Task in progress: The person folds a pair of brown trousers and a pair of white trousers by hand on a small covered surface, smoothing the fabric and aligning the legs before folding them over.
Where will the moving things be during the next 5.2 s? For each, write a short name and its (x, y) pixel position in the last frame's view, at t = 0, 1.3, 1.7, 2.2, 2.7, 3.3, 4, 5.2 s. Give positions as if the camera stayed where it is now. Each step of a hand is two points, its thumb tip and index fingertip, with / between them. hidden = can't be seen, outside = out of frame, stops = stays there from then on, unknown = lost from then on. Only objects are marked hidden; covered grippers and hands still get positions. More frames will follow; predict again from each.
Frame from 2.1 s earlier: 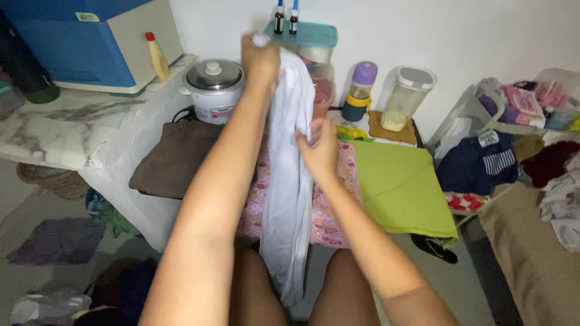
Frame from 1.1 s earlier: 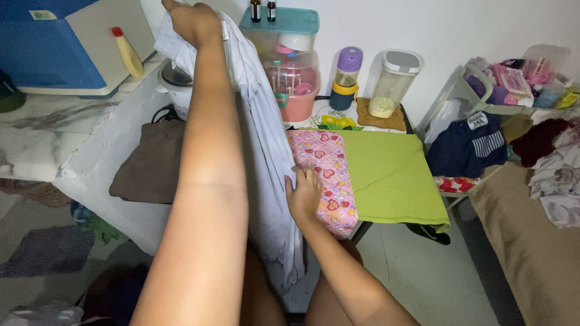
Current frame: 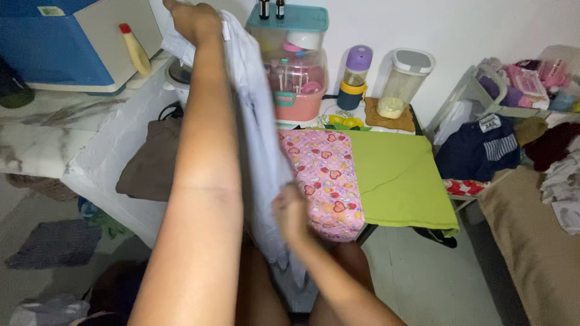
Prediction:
white trousers: (263, 154) (259, 131) (282, 90) (329, 11) (327, 44) (286, 129) (266, 158) (287, 165)
left hand: (194, 7)/outside outside outside outside outside (154, 77)/(147, 81) (196, 127)/(177, 116) (286, 163)/(278, 147)
right hand: (285, 195)/(284, 199) (275, 185)/(279, 186) (388, 105)/(383, 104) outside (477, 5)/(486, 5) (393, 82)/(390, 79) (325, 132)/(328, 133) (338, 152)/(342, 153)

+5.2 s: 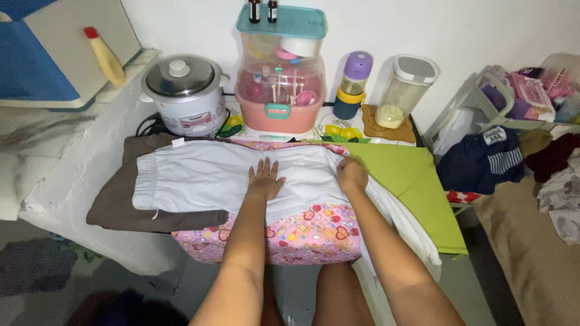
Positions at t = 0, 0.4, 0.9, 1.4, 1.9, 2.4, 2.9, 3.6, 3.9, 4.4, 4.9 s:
white trousers: (285, 181) (289, 175) (293, 175) (292, 176) (294, 177) (295, 178) (292, 175) (290, 168) (293, 167) (288, 164) (286, 154)
left hand: (284, 179)/(275, 162) (284, 175)/(276, 158) (285, 176)/(276, 158) (286, 176)/(277, 159) (285, 176)/(276, 159) (286, 177)/(277, 160) (286, 176)/(277, 159) (291, 214)/(298, 193) (272, 202)/(281, 186) (267, 191)/(275, 182) (263, 172)/(259, 168)
right hand: (339, 167)/(343, 167) (343, 162)/(345, 164) (345, 173)/(348, 174) (352, 196)/(357, 195) (370, 189)/(374, 190) (363, 206)/(374, 199) (411, 147)/(412, 142) (390, 171)/(403, 155) (445, 116)/(455, 109) (340, 178)/(339, 171) (375, 139)/(375, 133)

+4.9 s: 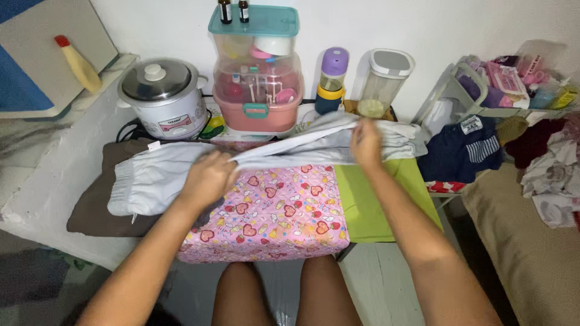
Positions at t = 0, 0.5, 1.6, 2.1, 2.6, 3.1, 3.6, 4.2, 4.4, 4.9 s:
white trousers: (263, 154) (254, 146) (229, 168) (228, 167) (227, 170) (233, 179) (232, 179) (233, 174) (232, 174) (229, 168)
left hand: (237, 174)/(233, 170) (215, 136)/(207, 138) (134, 160)/(124, 169) (138, 163)/(131, 168) (132, 168)/(131, 169) (126, 167)/(128, 169) (130, 167)/(129, 167) (133, 168)/(128, 170) (131, 167)/(126, 171) (135, 168)/(132, 169)
right hand: (353, 135)/(353, 129) (355, 151)/(352, 145) (337, 161)/(341, 167) (336, 164)/(337, 160) (365, 135)/(361, 138) (351, 169)/(353, 180) (336, 176)/(332, 168) (358, 172)/(364, 165) (344, 201)/(347, 194) (345, 163)/(346, 165)

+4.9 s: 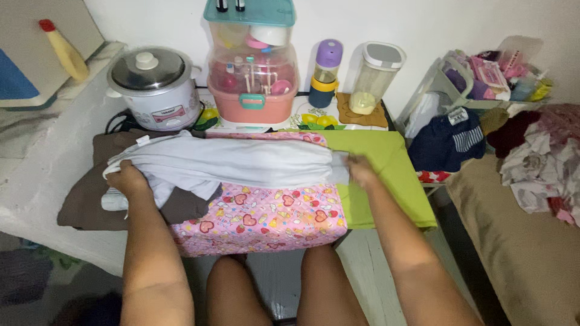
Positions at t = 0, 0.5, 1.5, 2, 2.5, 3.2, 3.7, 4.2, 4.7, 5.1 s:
white trousers: (225, 161) (227, 162) (237, 153) (257, 143) (263, 144) (262, 129) (263, 168) (257, 168) (260, 166) (263, 175)
left hand: (128, 162)/(124, 163) (130, 164)/(115, 169) (94, 138)/(99, 147) (108, 117)/(115, 120) (124, 132)/(134, 125) (137, 108)/(133, 108) (172, 198)/(171, 187) (279, 200)/(278, 189) (274, 191)/(281, 185) (255, 171)/(264, 167)
right hand: (340, 156)/(340, 159) (340, 167)/(353, 154) (379, 121)/(396, 111) (433, 80)/(434, 84) (441, 88)/(447, 87) (419, 98)/(427, 90) (399, 155)/(405, 151) (344, 190)/(343, 185) (350, 193)/(348, 190) (361, 180)/(358, 177)

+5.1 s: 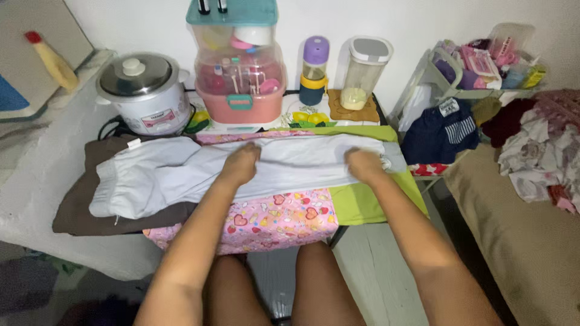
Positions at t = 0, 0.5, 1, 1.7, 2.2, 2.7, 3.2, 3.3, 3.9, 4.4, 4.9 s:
white trousers: (256, 170) (248, 161) (247, 165) (242, 169) (244, 171) (246, 170) (250, 169) (245, 172) stops
left hand: (247, 167)/(256, 162) (250, 186)/(259, 178) (296, 166)/(295, 150) (280, 164)/(270, 148) (283, 167)/(273, 153) (285, 160)/(274, 145) (281, 137)/(281, 135) (289, 133)/(290, 135) (297, 139)/(294, 140) (289, 130)/(286, 130) (331, 157)/(332, 146)
right hand: (356, 172)/(352, 169) (367, 178)/(364, 174) (302, 161)/(300, 146) (393, 156)/(406, 155) (374, 150)/(371, 151) (406, 126)/(396, 116) (408, 155)/(399, 144) (408, 155)/(398, 145) (409, 156)/(399, 145) (407, 160)/(397, 150) (412, 158)/(398, 148)

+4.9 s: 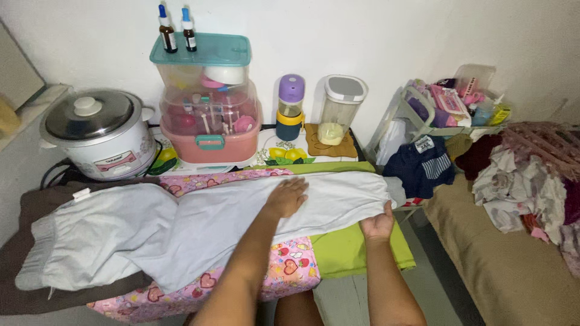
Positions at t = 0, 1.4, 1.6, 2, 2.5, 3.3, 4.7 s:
white trousers: (213, 222) (187, 224) (187, 224) (182, 230) (180, 233) (188, 229) (223, 221)
left hand: (308, 199)/(309, 187) (260, 187)/(261, 185) (254, 208)/(252, 207) (263, 186)/(269, 176) (284, 221)/(274, 196) (321, 238)/(321, 231) (235, 199)/(216, 185)
right hand: (389, 198)/(375, 187) (291, 219)/(287, 206) (299, 210)/(302, 197) (310, 200)/(318, 201) (300, 197)/(310, 184) (314, 176)/(313, 176) (348, 168)/(348, 169)

